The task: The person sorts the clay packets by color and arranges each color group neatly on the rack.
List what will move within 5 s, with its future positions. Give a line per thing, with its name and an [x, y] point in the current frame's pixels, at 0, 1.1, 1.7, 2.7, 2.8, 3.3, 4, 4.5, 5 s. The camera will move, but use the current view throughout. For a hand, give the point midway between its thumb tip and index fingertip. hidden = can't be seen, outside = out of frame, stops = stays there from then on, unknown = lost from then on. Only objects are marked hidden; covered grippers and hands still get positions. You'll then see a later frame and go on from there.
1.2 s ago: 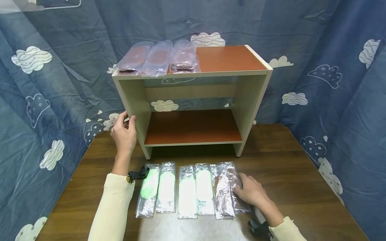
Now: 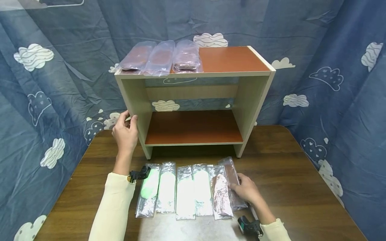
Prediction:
brown clay packet: [234, 184] [232, 169] [234, 138] [242, 62] [240, 59] [234, 51] [229, 54] [222, 59] [215, 58]
right hand: [238, 178] [243, 170] [247, 145] [254, 64] [251, 59] [245, 47] [239, 46] [232, 55] [225, 54]

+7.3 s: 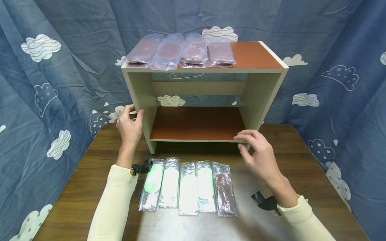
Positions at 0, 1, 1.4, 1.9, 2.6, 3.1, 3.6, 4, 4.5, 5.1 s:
brown clay packet: [224, 189] [222, 187] [221, 187] [219, 185] [226, 177] [231, 169] [246, 155] [249, 149] [269, 117] [278, 77]
right hand: [242, 141] [233, 181] [229, 183] [227, 181] [232, 173] [241, 163] [255, 156] [258, 151] [278, 123] [288, 78]

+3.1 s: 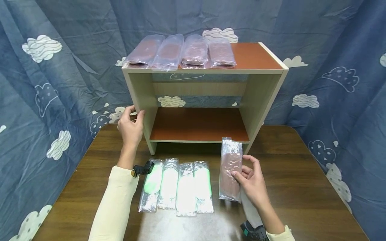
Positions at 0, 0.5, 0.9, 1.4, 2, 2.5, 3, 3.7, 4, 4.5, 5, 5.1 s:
brown clay packet: [231, 170] [246, 156] [249, 149] [269, 118] [278, 78] [268, 52] [256, 56] [252, 54] [249, 55] stops
right hand: [242, 164] [256, 157] [259, 152] [278, 124] [289, 79] [276, 49] [262, 51] [259, 49] [256, 49] [253, 50] [254, 48] [255, 47]

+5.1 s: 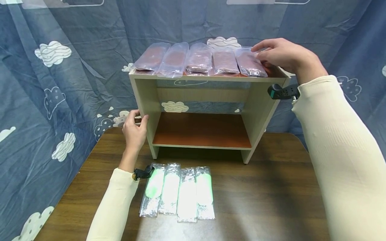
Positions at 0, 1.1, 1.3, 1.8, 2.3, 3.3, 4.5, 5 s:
green clay packet: [204, 192] [204, 192] [204, 192] [204, 192] [204, 191] [203, 189] [222, 161] [210, 152]
right hand: [258, 55] [291, 99] [264, 121] [224, 168] [214, 177] [212, 177] [233, 152] [220, 146]

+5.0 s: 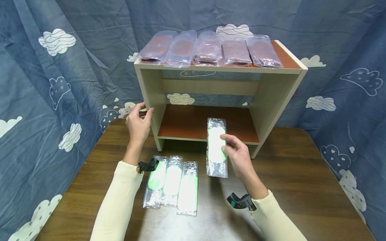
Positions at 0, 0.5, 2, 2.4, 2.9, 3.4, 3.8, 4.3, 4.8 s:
green clay packet: [217, 147] [203, 130] [176, 121] [176, 120] [176, 121] [172, 120] stops
right hand: [226, 141] [211, 125] [186, 113] [187, 114] [186, 124] [181, 124] [178, 123] [185, 122] [199, 147]

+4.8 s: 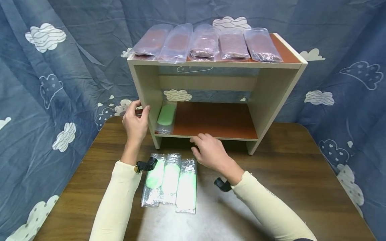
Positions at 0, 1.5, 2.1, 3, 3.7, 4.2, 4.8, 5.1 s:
green clay packet: [187, 185] [191, 180] [205, 170] [205, 146] [194, 123] [191, 118] [186, 117] [185, 118]
right hand: [197, 145] [201, 176] [216, 166] [215, 142] [204, 117] [202, 115] [196, 114] [197, 115]

